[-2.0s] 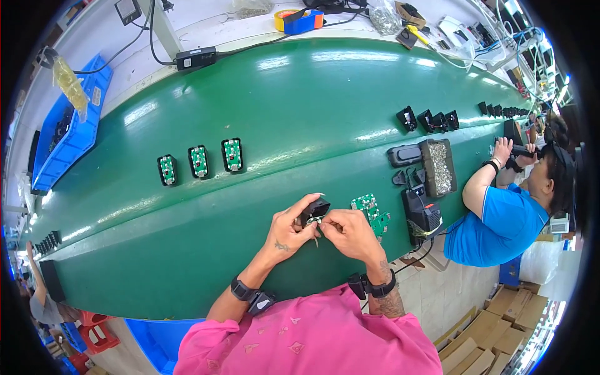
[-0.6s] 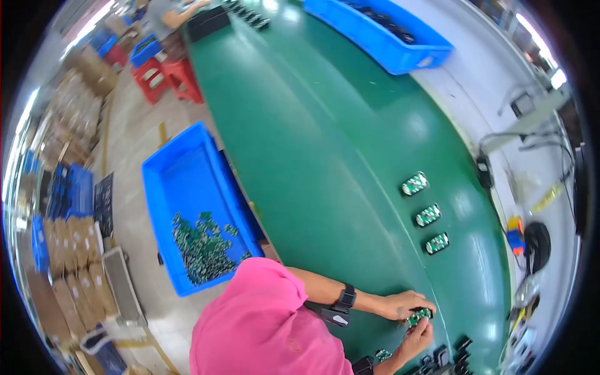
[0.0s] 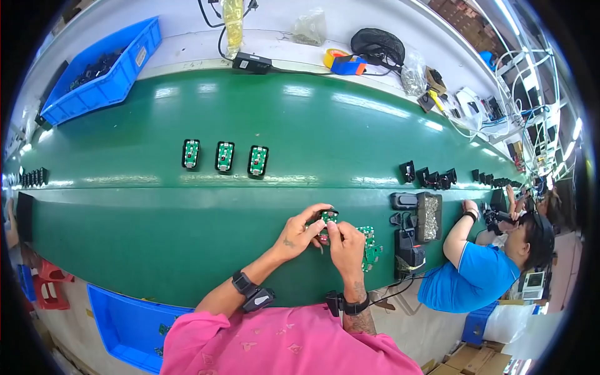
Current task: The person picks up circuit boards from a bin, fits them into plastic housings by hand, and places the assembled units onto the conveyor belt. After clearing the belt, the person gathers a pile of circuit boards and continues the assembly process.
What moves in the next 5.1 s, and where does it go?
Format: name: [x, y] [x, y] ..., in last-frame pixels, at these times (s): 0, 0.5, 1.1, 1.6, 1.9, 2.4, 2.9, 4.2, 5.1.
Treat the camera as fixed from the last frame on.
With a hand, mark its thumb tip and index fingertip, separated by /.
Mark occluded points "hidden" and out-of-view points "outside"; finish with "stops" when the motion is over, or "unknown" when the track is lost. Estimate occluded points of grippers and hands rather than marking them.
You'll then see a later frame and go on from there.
black plastic housing: [327, 223] [323, 222] [290, 195] [287, 163] [280, 163] stops
green circuit board: [328, 222] [323, 221] [290, 193] [287, 162] [280, 162] stops
black plastic housing: [407, 172] [407, 172] [407, 172] [407, 172] [407, 172] [354, 184] [333, 225] [331, 229] [339, 232]
green circuit board: hidden hidden hidden hidden hidden hidden [381, 246] [345, 230] [350, 231]
left hand: [320, 224]/[328, 207] [316, 218]/[321, 209] [286, 193]/[273, 174] [289, 194]/[289, 189] [289, 194]/[295, 198] [331, 228]/[318, 199] [330, 242]/[336, 225] [332, 237]/[330, 234] [334, 237]/[339, 231]
right hand: [330, 224]/[335, 236] [324, 221]/[328, 206] [296, 192]/[296, 179] [293, 159]/[300, 150] [378, 163]/[394, 146] [354, 200]/[362, 181] [337, 236]/[339, 232] [344, 236]/[347, 229] [351, 236]/[356, 229]

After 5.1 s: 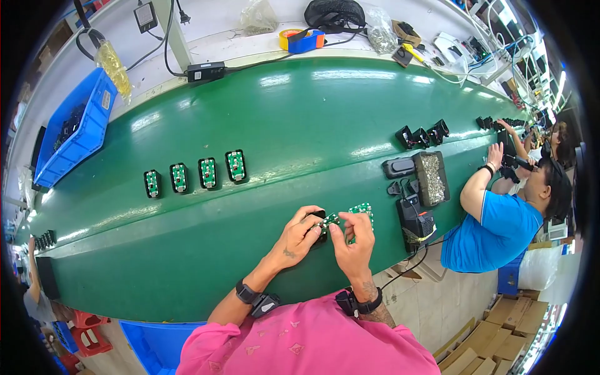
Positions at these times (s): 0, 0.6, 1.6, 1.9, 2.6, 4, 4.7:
black plastic housing: [318, 225] [315, 229] [322, 210] [318, 209] [318, 203] [349, 195] [344, 209]
green circuit board: [329, 222] [323, 222] [320, 221] [321, 220] [325, 218] [313, 209] [310, 217]
left hand: [317, 231]/[322, 222] [317, 230]/[320, 209] [321, 226]/[321, 202] [322, 227]/[322, 203] [323, 225]/[321, 199] [311, 220]/[304, 190] [303, 219]/[308, 198]
right hand: [334, 227]/[337, 217] [336, 220]/[339, 211] [330, 219]/[328, 215] [328, 220]/[327, 215] [333, 223]/[335, 223] [317, 212]/[320, 211] [312, 214]/[315, 221]

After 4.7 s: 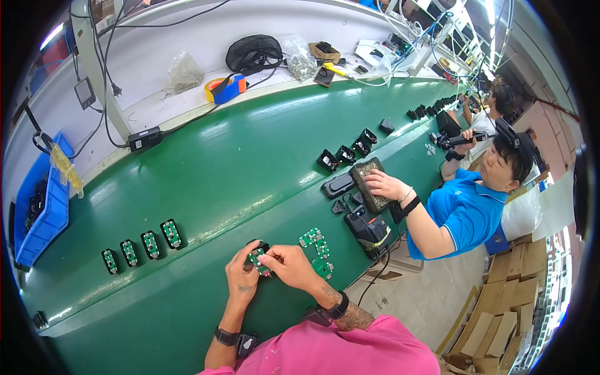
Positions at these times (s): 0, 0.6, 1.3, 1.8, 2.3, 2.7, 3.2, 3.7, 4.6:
black plastic housing: [260, 257] [255, 255] [256, 255] [232, 251] [180, 231] [180, 267] [187, 257] [190, 223] [195, 232]
green circuit board: [260, 261] [255, 254] [256, 256] [232, 250] [179, 230] hidden hidden hidden [195, 231]
left hand: [257, 262]/[256, 242] [254, 259]/[252, 241] [258, 253]/[259, 239] [242, 245]/[237, 230] [177, 240]/[171, 235] [211, 249]/[198, 232] [211, 247]/[199, 235] [177, 245]/[182, 239] [212, 235]/[207, 219]
right hand: [262, 257]/[267, 262] [261, 256]/[270, 261] [266, 252]/[263, 234] [251, 240]/[247, 227] [199, 212]/[196, 203] [220, 250]/[209, 234] [219, 242]/[210, 228] [212, 204]/[212, 214] [221, 230]/[213, 205]

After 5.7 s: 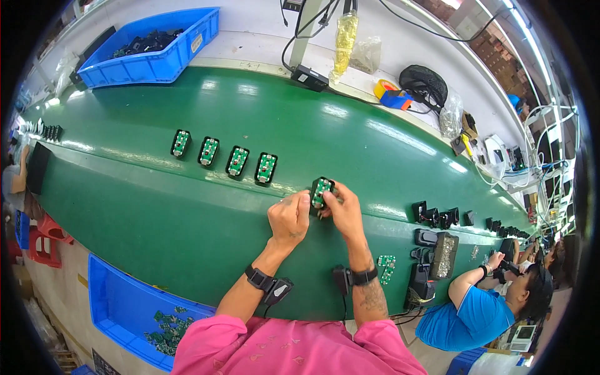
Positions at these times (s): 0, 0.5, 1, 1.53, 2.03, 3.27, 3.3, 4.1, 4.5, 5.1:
black plastic housing: [321, 194] [283, 176] stops
green circuit board: [321, 193] [284, 175] stops
black plastic housing: [419, 211] [419, 211] [414, 209] [346, 245] [349, 256] [350, 279] [350, 277] [365, 256] stops
green circuit board: [370, 291] [370, 291] [370, 291] [370, 291] [382, 293] [358, 275] [357, 276] [356, 269] [354, 267] [358, 272]
left hand: [306, 197]/[308, 191] [304, 213]/[304, 213] [329, 239]/[331, 228] [334, 253]/[341, 243] [343, 266]/[343, 262] [350, 280]/[352, 276] [350, 280]/[354, 272] [351, 274]/[358, 250] [347, 276]/[357, 255] [347, 277]/[363, 259]
right hand: [325, 195]/[326, 181] [300, 179]/[310, 169] [399, 216]/[411, 209] [370, 300]/[384, 281] [385, 292]/[389, 287] [358, 287]/[363, 281] [357, 287]/[362, 282] [361, 278]/[363, 273] [357, 275]/[355, 270] [357, 281]/[357, 282]

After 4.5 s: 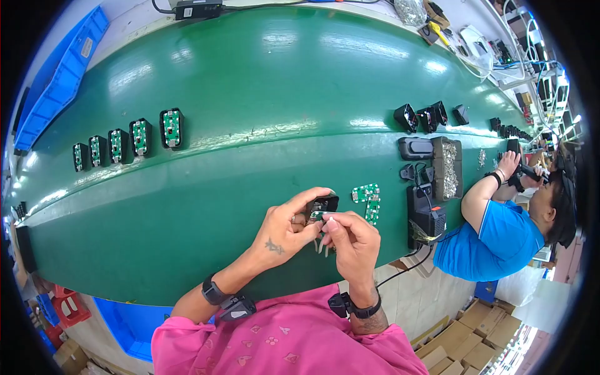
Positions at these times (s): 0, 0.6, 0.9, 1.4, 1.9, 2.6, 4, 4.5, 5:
black plastic housing: [322, 205] [326, 206] [324, 209] [316, 193] [332, 207] [340, 218] [324, 209] [319, 208] [270, 130]
green circuit board: [320, 215] [328, 219] [325, 219] [316, 206] [331, 218] [330, 219] [318, 199] [293, 150] [276, 118]
left hand: [318, 226]/[323, 193] [317, 228]/[331, 198] [315, 228]/[333, 200] [310, 215]/[310, 178] [314, 229]/[329, 193] [311, 218]/[332, 189] [306, 197]/[310, 176] [301, 177]/[303, 178] [336, 228]/[325, 232]
right hand: [329, 223]/[325, 216] [333, 230]/[334, 231] [330, 229]/[332, 230] [331, 213]/[332, 212] [333, 223]/[330, 228] [332, 219]/[334, 229] [319, 199]/[324, 183] [319, 186]/[314, 194] [275, 114]/[276, 108]

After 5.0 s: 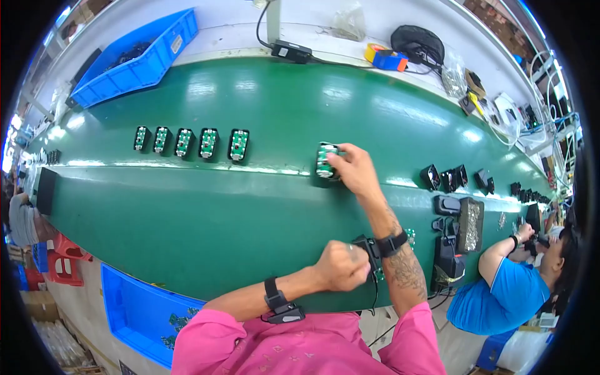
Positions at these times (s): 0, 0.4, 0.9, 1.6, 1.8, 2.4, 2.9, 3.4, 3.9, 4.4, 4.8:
black plastic housing: [327, 162] [289, 152] hidden hidden hidden hidden hidden hidden hidden hidden hidden
green circuit board: [327, 160] [289, 151] hidden hidden hidden hidden hidden hidden hidden hidden hidden
black plastic housing: [430, 176] [430, 176] [424, 172] [360, 249] [357, 239] [366, 240] [363, 250] [348, 251] [349, 253] [348, 243] [351, 249]
green circuit board: [405, 250] [405, 250] [405, 250] [405, 250] [405, 250] [394, 251] [355, 246] [342, 261] [338, 263] [345, 258] [345, 262]
left hand: [363, 264]/[353, 266] [369, 284]/[359, 284] [358, 264]/[356, 262] [360, 272]/[365, 258] [359, 260]/[357, 256] [362, 254]/[366, 250] [346, 266]/[345, 223] [337, 268]/[344, 229] [341, 271]/[350, 239] [338, 264]/[347, 225] [337, 267]/[352, 226]
right hand: [327, 157]/[328, 152] [289, 147]/[295, 140] [423, 179]/[428, 170] [368, 269]/[371, 268] [396, 260]/[409, 257] [390, 262]/[399, 252] [349, 253]/[357, 238] [353, 266]/[363, 252] [347, 269]/[345, 259] [355, 268]/[352, 267] [353, 273]/[354, 273]

